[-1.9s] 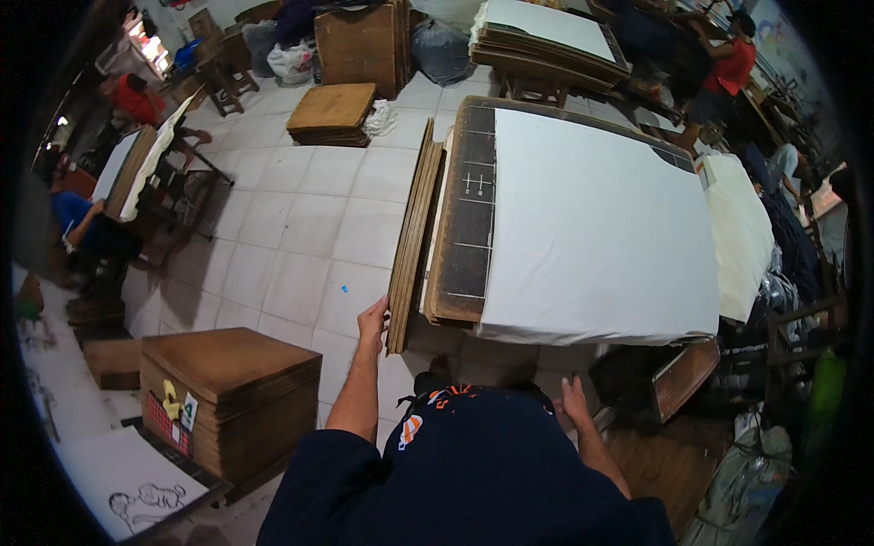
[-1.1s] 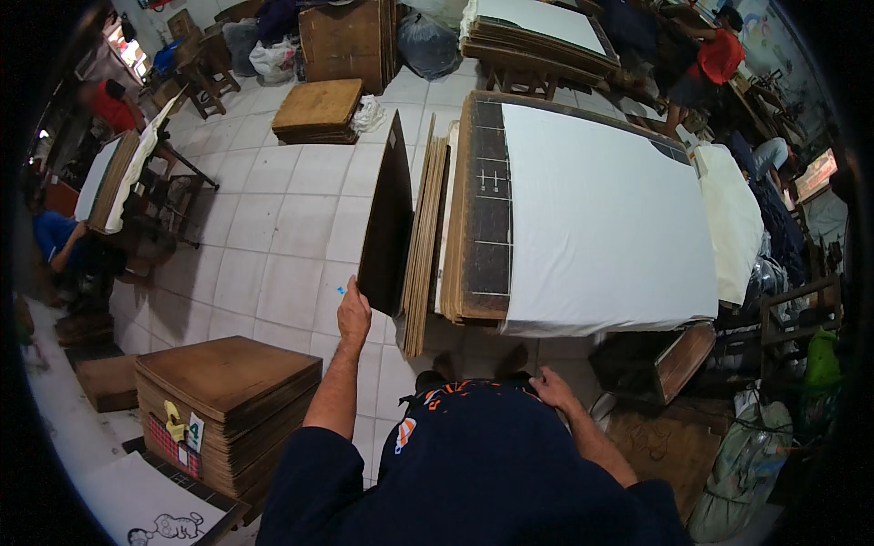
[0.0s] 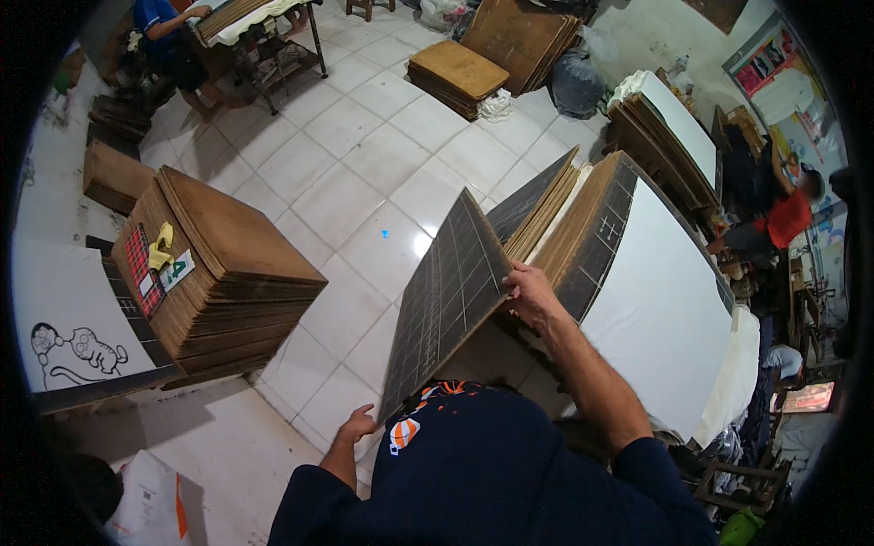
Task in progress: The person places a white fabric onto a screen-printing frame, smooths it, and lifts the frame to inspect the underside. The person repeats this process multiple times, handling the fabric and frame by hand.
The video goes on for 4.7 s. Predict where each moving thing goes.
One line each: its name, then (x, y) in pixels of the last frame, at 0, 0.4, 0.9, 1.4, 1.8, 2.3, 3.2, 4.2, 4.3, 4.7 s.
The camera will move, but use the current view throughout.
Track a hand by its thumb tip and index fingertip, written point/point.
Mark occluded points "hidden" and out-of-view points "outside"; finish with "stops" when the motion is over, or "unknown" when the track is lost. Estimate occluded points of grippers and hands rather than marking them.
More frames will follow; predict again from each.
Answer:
black gridded printing board: (440, 300) (469, 251) (640, 173) (732, 216) (688, 276) (684, 340) (659, 309) stops
left hand: (376, 422)/(374, 408) (347, 351)/(358, 364) (385, 158)/(383, 183) (569, 260)/(579, 267) (513, 240)/(512, 247) (591, 275)/(574, 275) (550, 250)/(534, 234) (520, 242)/(513, 246) (520, 242)/(514, 242) (512, 233)/(503, 223)
right hand: (504, 276)/(495, 269) (613, 337)/(603, 297) (700, 359)/(690, 348) (696, 374)/(701, 353) (711, 416)/(705, 394) (676, 455)/(672, 443) (643, 416)/(636, 420) (675, 431)/(679, 431) (679, 427)/(683, 427) (679, 425)/(682, 426)

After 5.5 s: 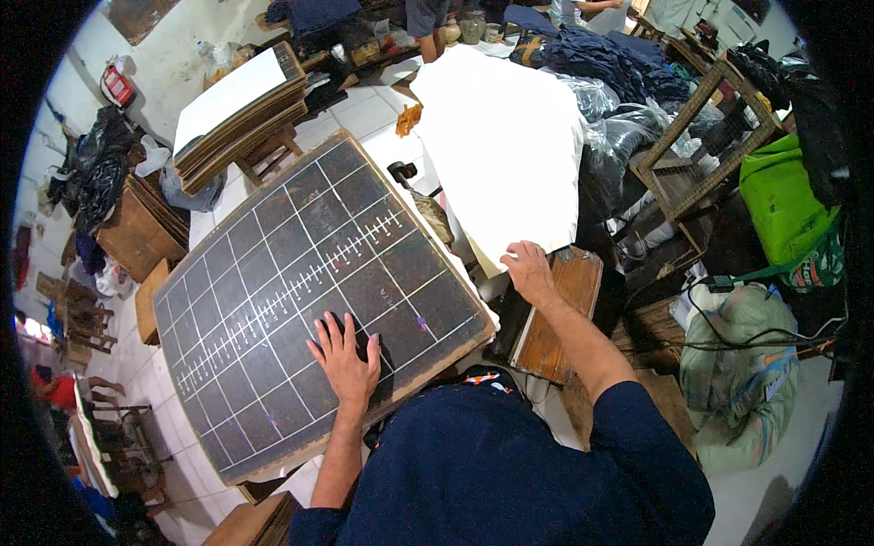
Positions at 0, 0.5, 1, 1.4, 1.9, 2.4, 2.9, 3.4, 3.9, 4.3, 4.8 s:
white fabric panel: (503, 150) (503, 150) (503, 150) (501, 147) (500, 148) (514, 135) (496, 118) (369, 239) (321, 280) (311, 316) (280, 363)
left hand: (374, 338)/(347, 314) (371, 343)/(345, 319) (373, 342)/(346, 319) (375, 341)/(348, 319) (376, 341)/(349, 320) (423, 237)/(453, 229) (402, 153)/(409, 154) (266, 361)/(296, 330) (246, 415)/(251, 398) (323, 439)/(288, 434) (232, 480)/(235, 468)
right hand: (512, 266)/(507, 259) (511, 266)/(510, 261) (511, 263)/(508, 255) (504, 265)/(512, 263) (540, 200)/(536, 187) (511, 182)/(505, 174) (579, 135)/(575, 136) (368, 400)/(353, 363) (410, 255)/(399, 254) (427, 218)/(409, 208) (453, 196)/(426, 187)

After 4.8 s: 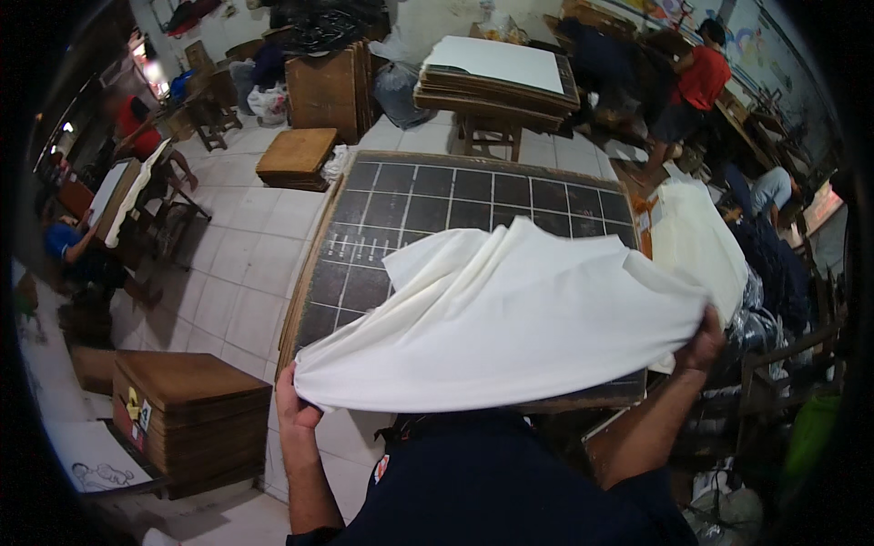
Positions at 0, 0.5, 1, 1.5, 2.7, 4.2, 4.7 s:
white fabric panel: (505, 314) (506, 243) (516, 119) (495, 232) (496, 228) (493, 260) (491, 267)
left hand: (297, 360)/(313, 353) (283, 207)/(296, 206) (313, 73)/(328, 78) (365, 245)/(349, 236) (337, 250)/(332, 248) (345, 322)/(344, 317) (338, 350)/(332, 333)
right hand: (707, 303)/(690, 284) (749, 211)/(735, 204) (760, 214)/(749, 201) (652, 294)/(644, 288) (654, 276)/(652, 286) (676, 325)/(674, 335) (674, 342)/(672, 352)

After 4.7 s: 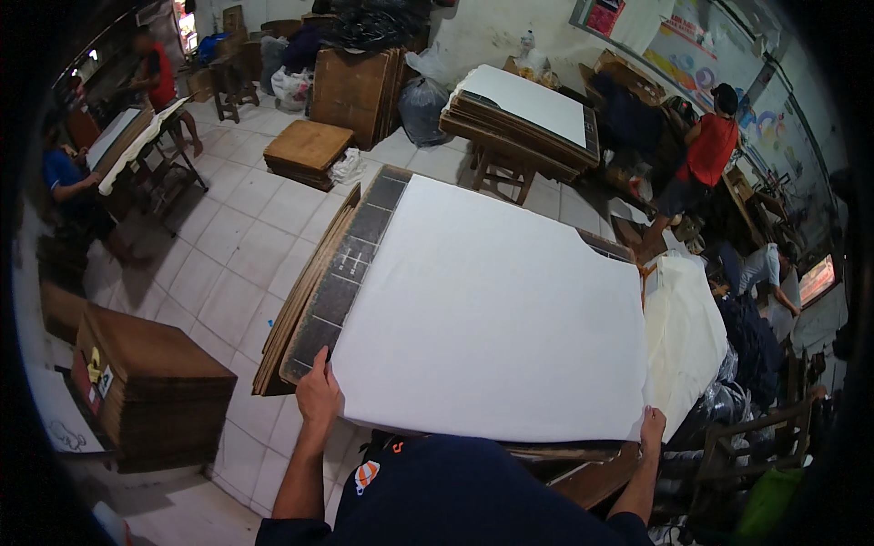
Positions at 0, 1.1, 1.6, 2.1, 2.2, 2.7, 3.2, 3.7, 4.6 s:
white fabric panel: (494, 311) (498, 326) (503, 335) (496, 326) (495, 325) (487, 321) (486, 325) (493, 334) (524, 350)
left hand: (329, 368)/(325, 349) (316, 388)/(311, 367) (314, 388)/(310, 367) (316, 386)/(309, 369) (315, 387)/(308, 369) (323, 389)/(295, 372) (315, 391)/(293, 389) (337, 410)/(350, 401) (435, 431)/(441, 432)
right hand: (649, 406)/(645, 415) (639, 425)/(636, 435) (635, 428)/(632, 434) (634, 427)/(632, 432) (635, 426)/(632, 432) (631, 422)/(627, 437) (633, 422)/(627, 433) (630, 426)/(615, 424) (614, 438)/(611, 447)

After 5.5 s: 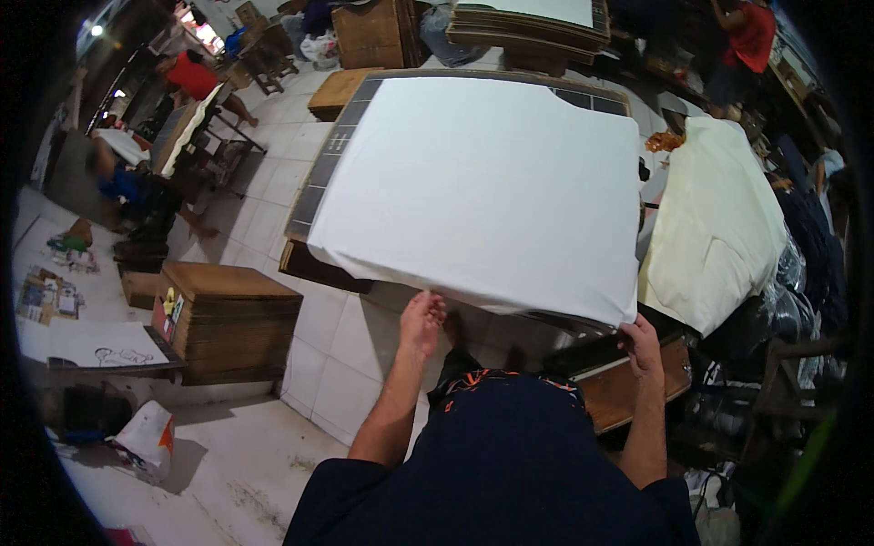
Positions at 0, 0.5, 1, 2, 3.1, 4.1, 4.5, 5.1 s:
left hand: (423, 292)/(428, 296) (312, 251)/(316, 257) (311, 256)/(319, 262) (316, 266)/(320, 272) (316, 232)/(305, 222) (406, 102)/(393, 87) (445, 180)/(440, 148) (456, 264)/(464, 223)
right hand: (624, 318)/(621, 317) (642, 294)/(629, 296) (645, 302)/(636, 310) (652, 316)/(646, 331) (629, 259)/(645, 253) (526, 112)/(547, 94) (553, 152)/(571, 130) (600, 263)/(630, 246)

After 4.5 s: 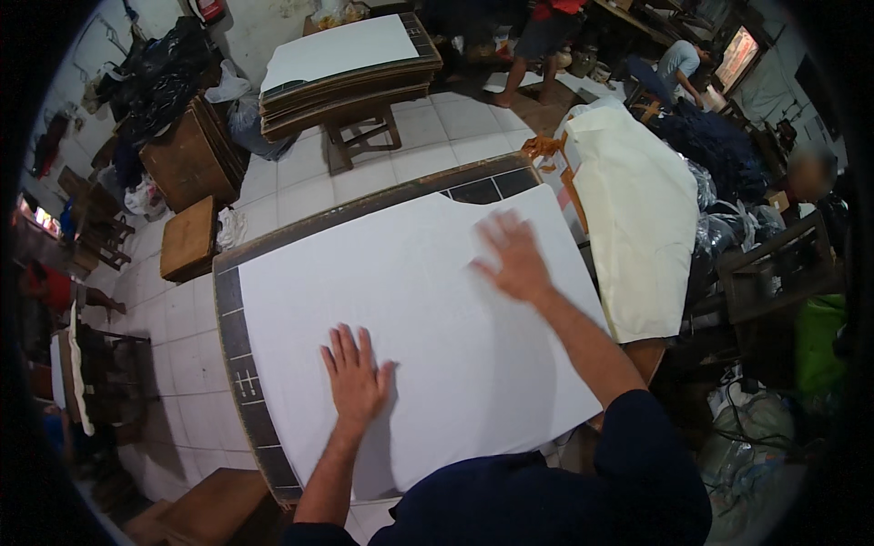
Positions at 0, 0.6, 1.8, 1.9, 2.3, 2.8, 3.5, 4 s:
black gridded printing board: hidden hidden hidden hidden hidden (260, 398) (239, 393) (286, 466)
left hand: (387, 363)/(358, 331) (459, 437)/(442, 403) (533, 466)/(527, 445) (526, 475)/(518, 457) (324, 503)/(327, 502) (273, 452)/(277, 447) (255, 455)/(253, 455) (355, 542)/(347, 531)
right hand: (477, 266)/(483, 228) (571, 343)/(591, 312) (560, 427)/(558, 426) (560, 420)/(557, 419) (568, 407)/(566, 406) (464, 472)/(469, 463) (314, 504)/(313, 485) (247, 439)/(264, 437)

